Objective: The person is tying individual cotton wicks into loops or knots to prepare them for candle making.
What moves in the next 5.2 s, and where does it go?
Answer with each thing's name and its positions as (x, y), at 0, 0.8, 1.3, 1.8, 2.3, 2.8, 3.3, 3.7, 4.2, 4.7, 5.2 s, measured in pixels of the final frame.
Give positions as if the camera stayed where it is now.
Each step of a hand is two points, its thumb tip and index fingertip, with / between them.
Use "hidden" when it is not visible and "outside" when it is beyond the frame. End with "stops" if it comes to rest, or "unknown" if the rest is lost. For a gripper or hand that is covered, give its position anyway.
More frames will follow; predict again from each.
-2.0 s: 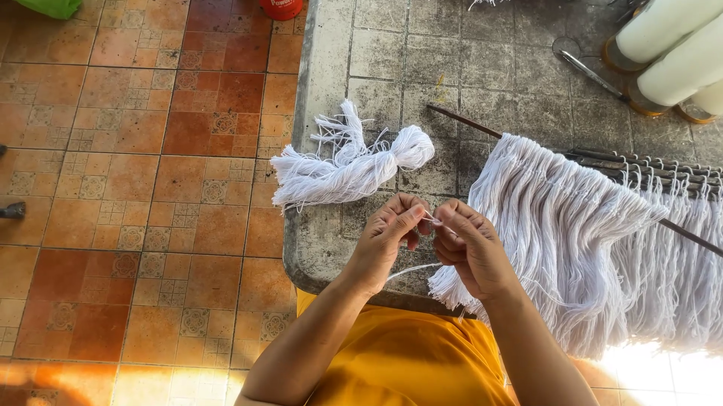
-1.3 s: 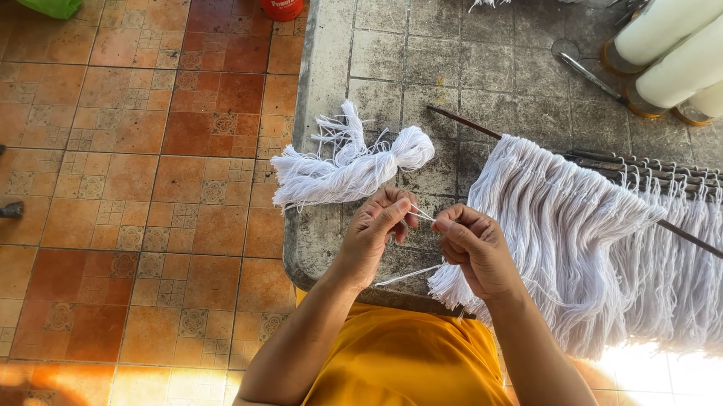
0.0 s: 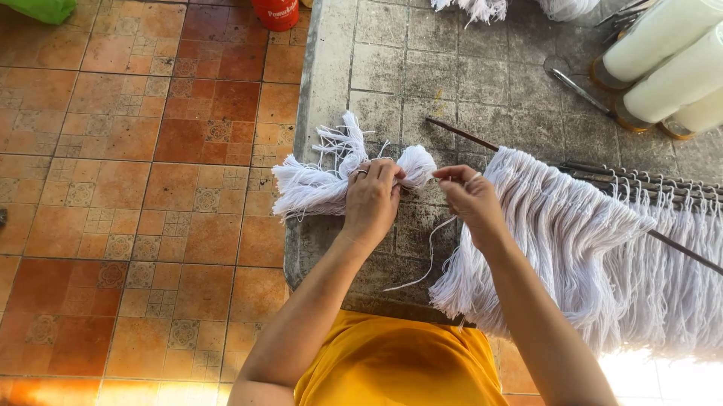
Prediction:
white cotton wick: hidden (425, 227) (431, 214) (392, 225) (371, 227) (381, 225) (358, 230) (356, 233) (442, 219) (422, 194) (405, 223)
left hand: (398, 190)/(399, 179) (380, 161)/(382, 151) (390, 234)/(401, 214) (368, 238)/(362, 237) (350, 229)/(342, 231) (366, 227)/(360, 228) (323, 244)/(315, 246) (337, 255)/(329, 259) (427, 245)/(441, 253) (345, 202)/(340, 202) (387, 246)/(392, 245)
right hand: (442, 188)/(439, 176) (474, 257)/(469, 252) (515, 174)/(522, 172) (419, 225)/(416, 221) (390, 230)/(397, 224) (391, 229)/(398, 224) (392, 227)/(399, 224) (375, 246)/(373, 233) (450, 192)/(453, 188) (506, 188)/(513, 194) (415, 220)/(411, 214)

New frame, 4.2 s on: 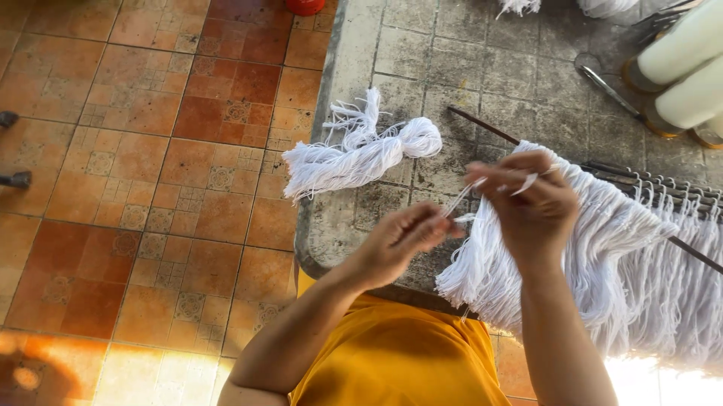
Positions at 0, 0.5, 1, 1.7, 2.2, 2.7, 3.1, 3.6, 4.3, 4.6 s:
white cotton wick: (458, 201) (439, 179) (420, 202) (439, 221) (460, 206) (462, 205) (455, 205) (443, 203) (451, 224) (438, 234)
left hand: (441, 224)/(454, 234) (361, 178)/(356, 178) (400, 224)/(404, 223) (448, 237)/(448, 237) (450, 205)/(448, 204) (450, 214)/(454, 204) (447, 204)/(469, 167) (411, 198)/(410, 199) (467, 231)/(470, 228) (455, 223)/(457, 218)
right hand: (468, 176)/(471, 171) (523, 180)/(530, 187) (430, 200)/(427, 193) (462, 204)/(461, 206) (463, 213)/(462, 215) (468, 205)/(463, 211) (453, 217)/(457, 212) (471, 198)/(473, 196) (462, 222)/(466, 222) (457, 227)/(463, 216)

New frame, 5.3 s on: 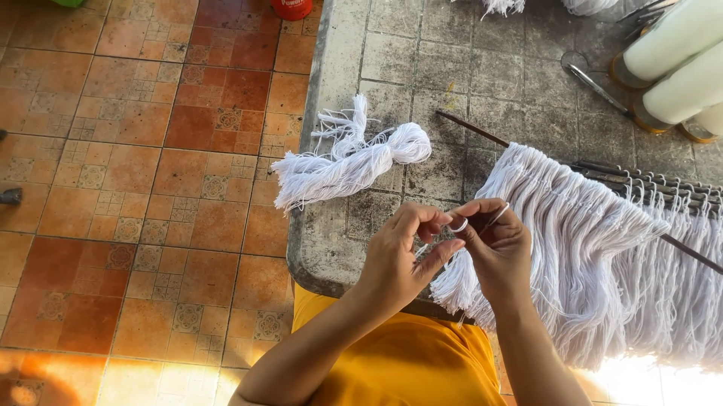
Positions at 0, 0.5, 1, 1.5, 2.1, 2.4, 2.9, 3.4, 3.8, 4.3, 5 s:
white cotton wick: (452, 229) (448, 229) (450, 229) (447, 225) (444, 219) (444, 228) (433, 226) (432, 226) (431, 227) (431, 230) (447, 230)
left hand: (454, 239)/(444, 225) (436, 224)/(433, 220) (445, 236)/(445, 227) (436, 227)/(430, 226) (436, 223)/(436, 224) (449, 236)/(445, 239) (416, 207)/(410, 203) (418, 213)/(414, 207) (417, 216)/(412, 211) (416, 236)/(416, 226) (444, 209)/(456, 200)
right hand: (450, 222)/(460, 214) (445, 222)/(456, 218) (445, 226)/(449, 220) (442, 233)/(446, 230) (452, 217)/(440, 223) (447, 214)/(438, 221) (444, 234)/(437, 231) (442, 232)/(438, 234) (442, 231)/(442, 229) (447, 225)/(443, 224) (438, 237)/(432, 250)

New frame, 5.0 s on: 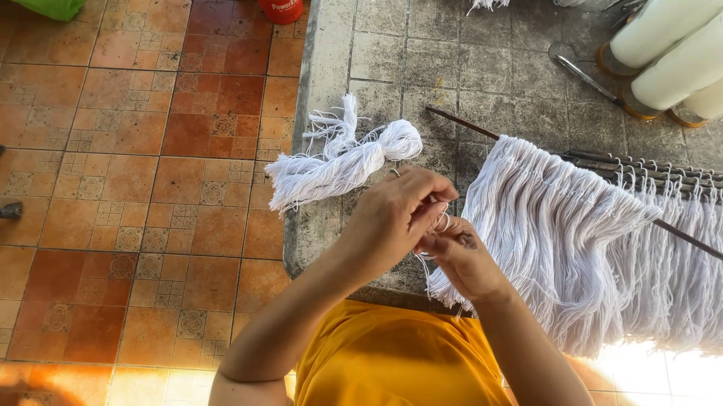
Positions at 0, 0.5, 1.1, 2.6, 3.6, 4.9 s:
white cotton wick: (439, 224) (453, 216) (464, 190) hidden hidden hidden
white cotton wick: hidden hidden hidden (422, 243) (403, 216) (395, 232)
left hand: (436, 204)/(446, 194) (437, 229)/(431, 231) (386, 181)/(376, 185) (383, 162)/(388, 149) (366, 230)/(364, 227) (379, 230)/(376, 204)
right hand: (432, 232)/(427, 246) (518, 195)/(454, 160) (582, 148)/(571, 158) (452, 226)/(447, 224) (434, 218)/(437, 207) (382, 243)/(379, 243)

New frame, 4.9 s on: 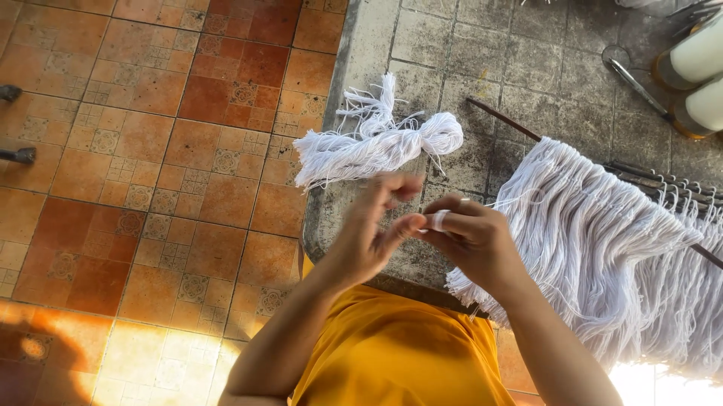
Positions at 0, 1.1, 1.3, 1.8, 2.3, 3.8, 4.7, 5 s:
white cotton wick: (435, 223) (447, 228) (431, 231) (456, 223) (496, 214) (479, 223) (466, 218) (463, 214)
left hand: (422, 220)/(419, 191) (438, 253)/(445, 257) (450, 229)/(457, 225) (487, 286)/(485, 285) (492, 219)/(480, 219) (479, 227)/(482, 224) (459, 205)/(461, 205) (449, 200)/(449, 202)
right hand: (417, 233)/(415, 233) (440, 210)/(443, 209) (456, 242)/(460, 231) (493, 208)/(492, 210) (482, 215)/(496, 204) (482, 229)/(494, 205) (480, 219)/(465, 220) (468, 221)/(463, 219)

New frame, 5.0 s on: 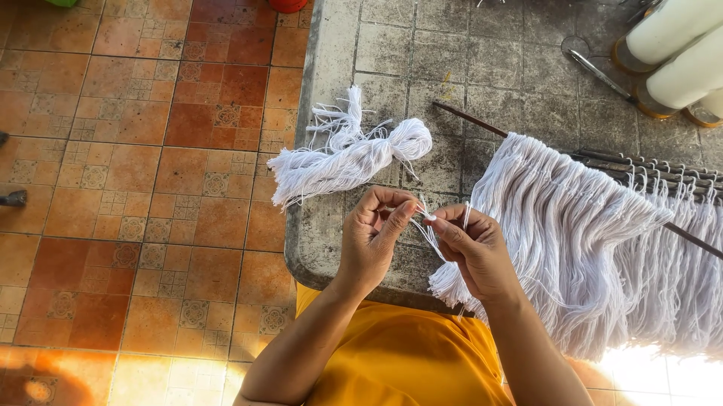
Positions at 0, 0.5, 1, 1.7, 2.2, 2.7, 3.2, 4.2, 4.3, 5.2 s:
white cotton wick: (428, 217) (429, 212) (440, 213) (473, 215) (461, 192) (444, 162) hidden hidden hidden hidden
white cotton wick: hidden hidden hidden hidden hidden (403, 176) (434, 297) (422, 259) (420, 260) (394, 242)
left hand: (410, 205)/(412, 207) (421, 213)/(425, 202) (428, 219)/(421, 216) (451, 223)/(444, 224) (383, 185)/(379, 178) (392, 172)/(390, 169) (407, 177)/(435, 168) (418, 303)/(411, 288) (427, 315)/(418, 294) (371, 248)/(365, 249)
right hand: (436, 223)/(432, 221) (423, 225)/(427, 223) (448, 220)/(443, 227) (512, 194)/(463, 167) (606, 154)/(586, 164) (417, 186)/(418, 183) (462, 265)/(481, 259) (422, 247)/(425, 234) (421, 247)/(423, 235) (407, 242)/(411, 235)

